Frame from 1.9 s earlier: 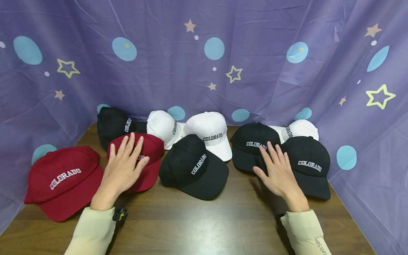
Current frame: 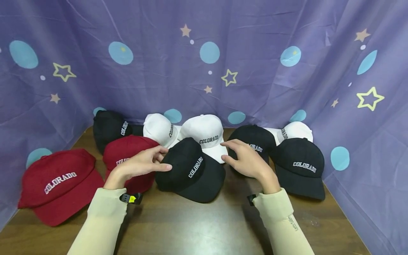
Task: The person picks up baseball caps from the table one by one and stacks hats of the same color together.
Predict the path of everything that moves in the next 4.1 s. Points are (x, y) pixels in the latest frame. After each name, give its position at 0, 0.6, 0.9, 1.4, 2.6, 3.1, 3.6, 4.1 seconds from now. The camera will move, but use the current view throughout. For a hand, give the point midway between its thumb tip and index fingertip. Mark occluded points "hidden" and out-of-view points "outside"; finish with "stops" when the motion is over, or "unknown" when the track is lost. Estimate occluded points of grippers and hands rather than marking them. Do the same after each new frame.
black baseball cap: (190, 170) (189, 182) (196, 191) (198, 194) (201, 187) stops
left hand: (164, 159) (172, 160) (180, 163) (186, 162) (186, 163) (186, 162) (185, 157) (187, 152)
right hand: (216, 150) (216, 151) (211, 154) (208, 168) (213, 164) (213, 160) (247, 143) (301, 139)

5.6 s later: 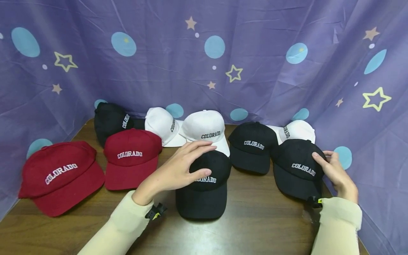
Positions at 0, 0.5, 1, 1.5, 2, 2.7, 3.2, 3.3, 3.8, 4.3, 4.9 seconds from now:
black baseball cap: (298, 169) (298, 171) (297, 153) (252, 162) (216, 177) (208, 184) (207, 182) (206, 181) (204, 181) stops
left hand: (209, 160) (206, 157) (202, 149) (197, 144) (198, 151) (190, 148) (188, 144) (188, 144) (188, 147) (188, 150) (189, 154)
right hand: (314, 153) (313, 150) (314, 137) (271, 145) (236, 153) (223, 152) (220, 149) (218, 150) (216, 154) stops

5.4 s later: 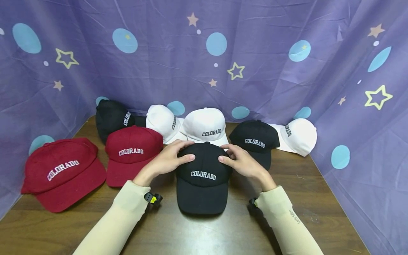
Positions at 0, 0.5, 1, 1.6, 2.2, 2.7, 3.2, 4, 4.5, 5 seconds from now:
black baseball cap: (254, 141) (254, 141) (254, 141) (254, 141) (252, 145) (255, 149) (261, 144) (245, 158) (214, 179) (212, 183)
left hand: (189, 150) (189, 150) (189, 149) (194, 144) (204, 154) (204, 154) (202, 151) (193, 139) (196, 146) (195, 157)
right hand: (215, 153) (215, 152) (223, 148) (267, 123) (268, 127) (270, 132) (279, 125) (274, 130) (235, 146) (228, 147)

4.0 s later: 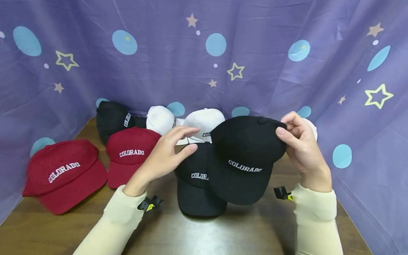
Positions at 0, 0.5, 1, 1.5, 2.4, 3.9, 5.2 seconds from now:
black baseball cap: (245, 159) (215, 181) (213, 185) (206, 182) (203, 180) (203, 179) (203, 176)
left hand: (194, 139) (197, 147) (195, 158) (189, 147) (190, 149) (186, 152) (185, 150)
right hand: (275, 130) (235, 146) (228, 148) (222, 152) (216, 154) (216, 152) (215, 149)

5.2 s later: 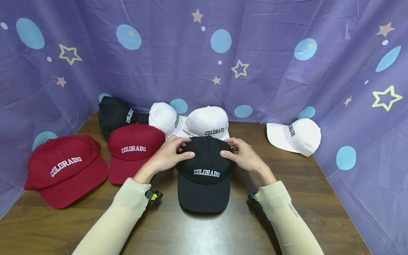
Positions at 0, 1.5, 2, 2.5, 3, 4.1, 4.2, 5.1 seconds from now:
black baseball cap: (118, 115) (118, 115) (118, 115) (124, 114) hidden (143, 80) (155, 83) (196, 163)
left hand: (187, 148) (134, 110) (100, 100) (95, 111) unknown
right hand: (217, 148) (224, 142) (217, 145) (204, 156) (203, 157) (211, 149) (213, 147) (220, 135)

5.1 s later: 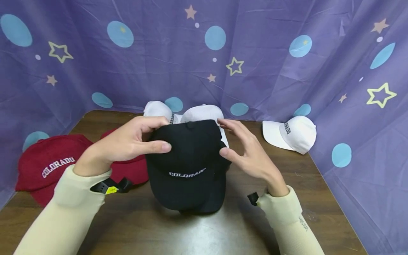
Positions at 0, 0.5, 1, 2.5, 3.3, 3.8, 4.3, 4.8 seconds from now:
black baseball cap: (186, 163) (194, 174) (200, 177) (202, 176) (199, 176) (199, 176) (199, 176) (195, 174)
left hand: (167, 145) (180, 152) (182, 147) (184, 150) (183, 151) (183, 150) (182, 150) (178, 148)
right hand: (214, 134) (213, 149) (215, 153) (215, 154) (217, 156) (217, 152) (215, 152) (212, 151)

